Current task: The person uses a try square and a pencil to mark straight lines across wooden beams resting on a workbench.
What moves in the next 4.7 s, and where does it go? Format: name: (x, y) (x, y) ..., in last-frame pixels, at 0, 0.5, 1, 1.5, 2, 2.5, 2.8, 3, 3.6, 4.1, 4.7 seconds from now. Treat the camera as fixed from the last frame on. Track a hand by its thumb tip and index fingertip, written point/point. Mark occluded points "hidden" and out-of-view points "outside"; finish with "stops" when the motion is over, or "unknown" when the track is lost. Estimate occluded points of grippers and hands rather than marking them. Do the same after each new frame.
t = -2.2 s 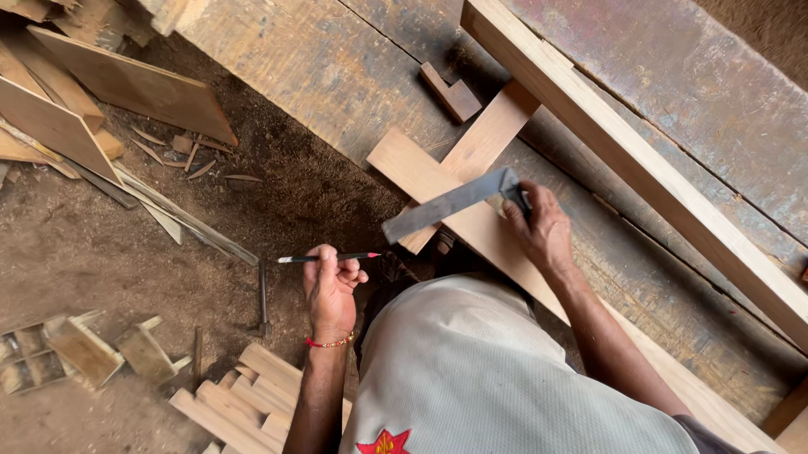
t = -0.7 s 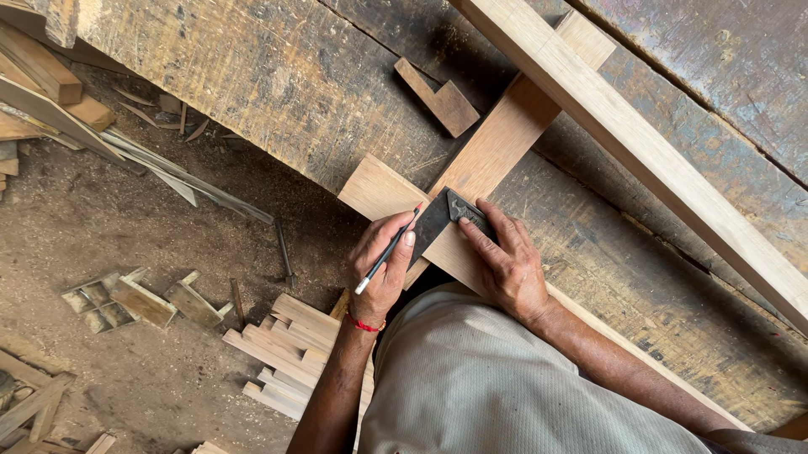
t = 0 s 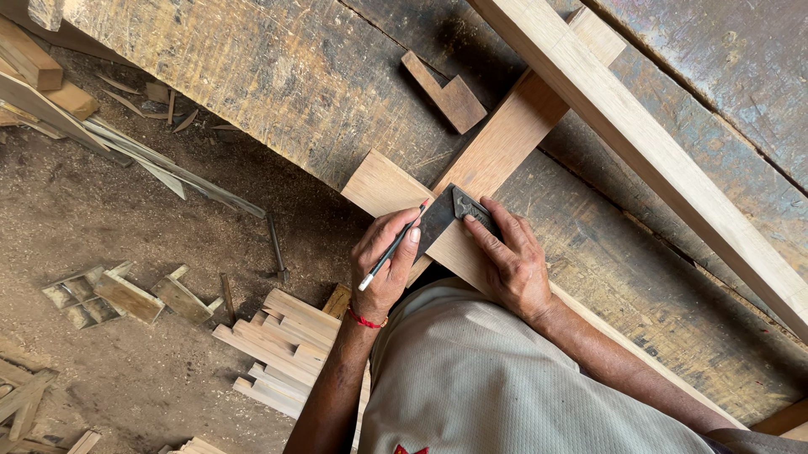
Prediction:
metal try square: (442, 212) (441, 213) (433, 219) (415, 204) (413, 203) (412, 202) (412, 199) (412, 194) (413, 215) (500, 310) (611, 418)
black pencil with red tip: (393, 247) (395, 240) (344, 285) (351, 276) (355, 265) (359, 247) (365, 231) (369, 222) (270, 281) (470, 320) (578, 418)
left hand: (415, 227)/(413, 208) (418, 223)/(421, 205) (364, 267)/(368, 254) (372, 252)/(373, 233) (375, 243)/(378, 226) (379, 226)/(380, 208) (386, 209)/(387, 192) (390, 203)/(393, 188) (286, 267)/(300, 269) (481, 314)/(513, 287) (597, 423)/(588, 395)
right hand: (487, 243)/(466, 217) (491, 247)/(464, 217) (491, 250)/(462, 218) (470, 239)/(444, 203) (460, 230)/(440, 204) (458, 231)/(439, 203) (460, 232)/(438, 202) (462, 232)/(436, 199) (469, 219)/(465, 198) (493, 336)/(494, 325) (608, 448)/(585, 437)

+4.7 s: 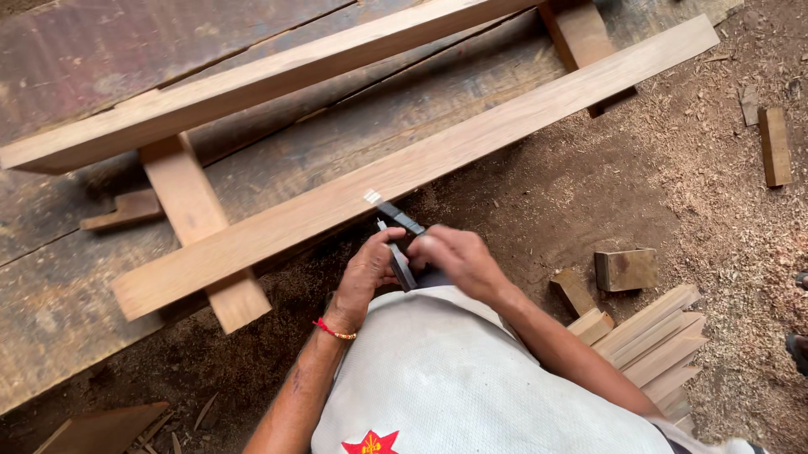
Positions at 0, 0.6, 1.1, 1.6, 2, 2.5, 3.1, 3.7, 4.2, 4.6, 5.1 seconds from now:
metal try square: (407, 227) (426, 164) (422, 161) (444, 135) (448, 134) (449, 139) (447, 142) (460, 137) (464, 133) (466, 136) (462, 147)
black pencil with red tip: (396, 253) (561, 173) (503, 162) (501, 144) (490, 139) (488, 138) (484, 140) (520, 159) (507, 135) (504, 131) (536, 192)
left hand: (383, 244)/(401, 232) (396, 169)/(402, 168) (389, 147)/(394, 140) (424, 134)/(425, 100) (435, 139)/(427, 98) (437, 143)/(428, 104) (436, 147)/(427, 107) (445, 143)/(437, 99) (452, 140)/(443, 99) (453, 142)/(444, 101) (446, 137)/(440, 112)
right hand: (425, 242)/(417, 255) (517, 164)/(513, 155) (469, 147)/(467, 145) (477, 129)/(477, 128) (470, 128)/(470, 120) (468, 127)/(466, 117) (465, 133)/(462, 120) (500, 148)/(495, 143) (487, 125)/(484, 119) (484, 123)/(481, 113) (515, 187)/(513, 176)

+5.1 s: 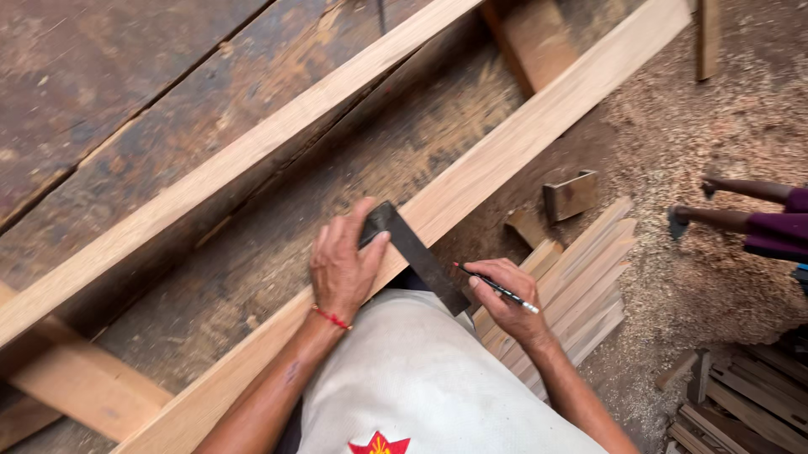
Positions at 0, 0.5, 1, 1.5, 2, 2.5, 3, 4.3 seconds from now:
metal try square: (408, 245) (516, 133) (608, 51) (617, 37) (616, 39) (617, 38) (614, 43) (620, 31)
black pencil with red tip: (496, 288) (632, 149) (669, 52) (662, 43) (660, 42) (663, 45) (683, 45) (670, 23)
left hand: (387, 236)/(374, 203) (487, 131)/(475, 95) (581, 50)/(580, 14) (601, 44)/outside (601, 45)/outside (600, 44)/outside (596, 46)/(586, 3) (606, 43)/outside
right hand: (474, 282)/(470, 267) (612, 135)/(610, 122) (644, 41)/(638, 32) (641, 34)/(635, 26) (638, 33)/(631, 25) (637, 40)/(631, 30) (655, 40)/(646, 35) (645, 17)/(639, 7)

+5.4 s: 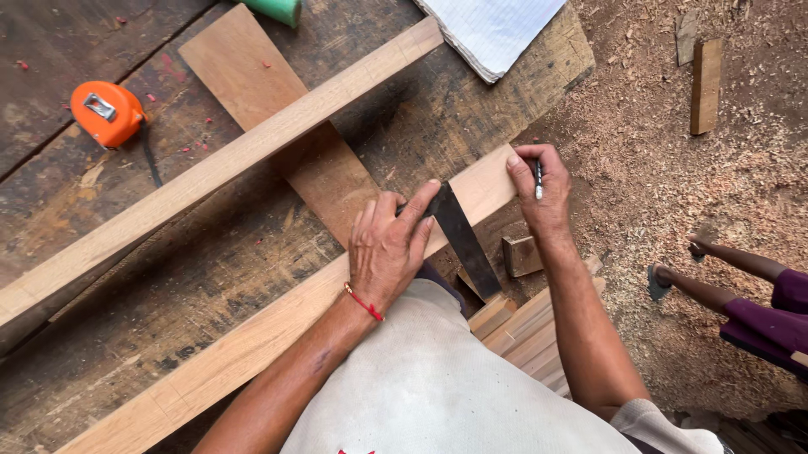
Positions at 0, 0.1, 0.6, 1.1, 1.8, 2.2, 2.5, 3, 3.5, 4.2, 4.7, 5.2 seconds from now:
metal try square: (457, 228) (458, 239) (440, 240) (435, 244) (437, 240) (436, 239) (438, 236) (454, 232) (456, 229) (459, 225) (468, 234) (453, 280)
black pencil with red tip: (538, 178) (534, 169) (567, 208) (509, 261) (490, 252) (487, 250) (496, 258) (512, 242) (510, 243) (514, 241) (556, 257) (544, 184)
long pale wooden beam: (227, 362) (223, 365) (206, 352) (206, 352) (206, 352) (206, 352) (206, 352) (206, 352) (206, 352) (206, 352) (206, 352) (217, 381)
left hand: (431, 222)/(434, 181) (429, 229)/(431, 187) (414, 232)/(416, 190) (408, 261)/(421, 223) (408, 259)/(425, 221) (407, 258)/(425, 221) (409, 254)/(426, 217) (426, 251)/(441, 212) (427, 247)/(445, 211) (429, 246)/(448, 208) (437, 248)/(459, 211) (411, 270)/(420, 229)
right hand: (509, 154)/(514, 149) (516, 156)/(522, 157) (552, 161)/(542, 147) (475, 235)/(475, 225) (461, 234)/(459, 222) (456, 233)/(454, 223) (463, 242)/(459, 233) (487, 227)/(483, 211) (484, 229)/(480, 212) (484, 225)/(479, 209) (527, 232)/(519, 219) (520, 202)/(505, 176)

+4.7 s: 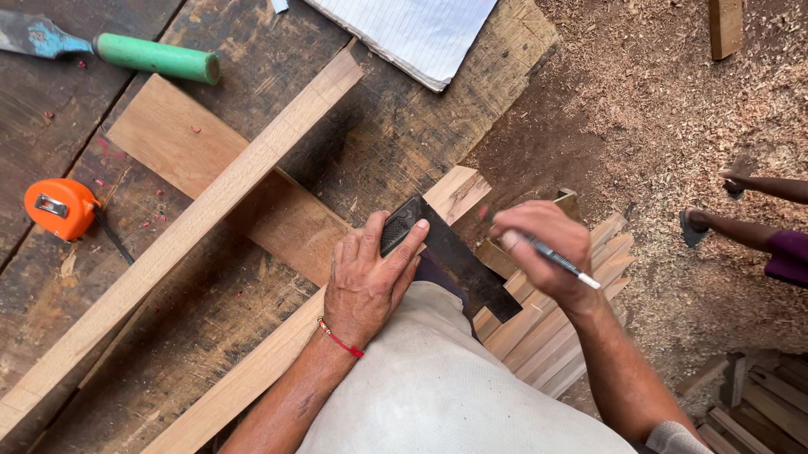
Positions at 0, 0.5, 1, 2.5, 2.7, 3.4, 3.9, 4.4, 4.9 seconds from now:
metal try square: (443, 243) (432, 295) (348, 358) (198, 426) (202, 430) (222, 312) (265, 306) (261, 300) (274, 323)
black pencil with red tip: (547, 252) (518, 177) (522, 159) (280, 442) (285, 441) (258, 427) (258, 423) (254, 422) (251, 422)
long pale wooden beam: (215, 410) (223, 421) outside (240, 448) (240, 448) (217, 413) (220, 410) (222, 402) (232, 391)
left hand: (416, 263)/(426, 223) (386, 290)/(381, 249) (303, 384)/(263, 360) (261, 437)/(270, 417) (251, 436)/(260, 416) (194, 436)/(216, 407) (220, 434)/(229, 408) (216, 430)/(224, 406) (208, 416)/(227, 407)
right hand: (511, 230)/(499, 218) (497, 201)/(474, 177) (501, 199)/(477, 155) (296, 448)/(298, 423) (273, 436)/(261, 414) (277, 310)/(254, 300) (291, 304)/(273, 291) (276, 295)/(258, 279) (271, 302)/(251, 280)

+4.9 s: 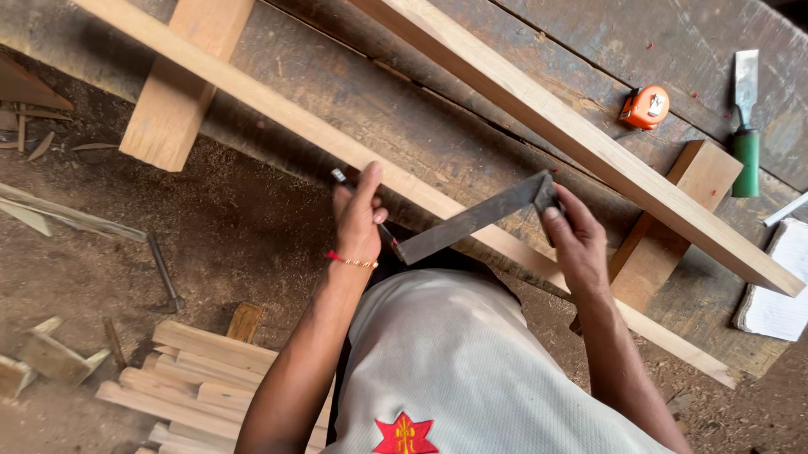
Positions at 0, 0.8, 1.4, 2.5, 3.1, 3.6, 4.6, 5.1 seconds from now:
metal try square: (490, 211) (501, 226) (497, 227) (497, 223) (494, 222) (494, 221) (495, 219) (483, 216)
black pencil with red tip: (369, 214) (431, 215) (476, 232) (478, 234) (478, 232) (478, 231) (470, 251) (461, 257)
long pale wooden beam: (404, 184) (461, 182) stops
left hand: (373, 166)/(369, 179) (425, 214)/(426, 209) (484, 234)/(479, 218) (484, 236)/(482, 218) (484, 234)/(482, 215) (485, 233)/(483, 216) (474, 251)/(476, 235) (466, 253)/(463, 239)
right hand: (551, 215)/(555, 190) (537, 234)/(537, 214) (536, 235)/(530, 212) (536, 237)/(529, 211) (534, 236)/(526, 211) (533, 236)/(526, 210) (536, 232)/(526, 207) (520, 229)/(514, 205)

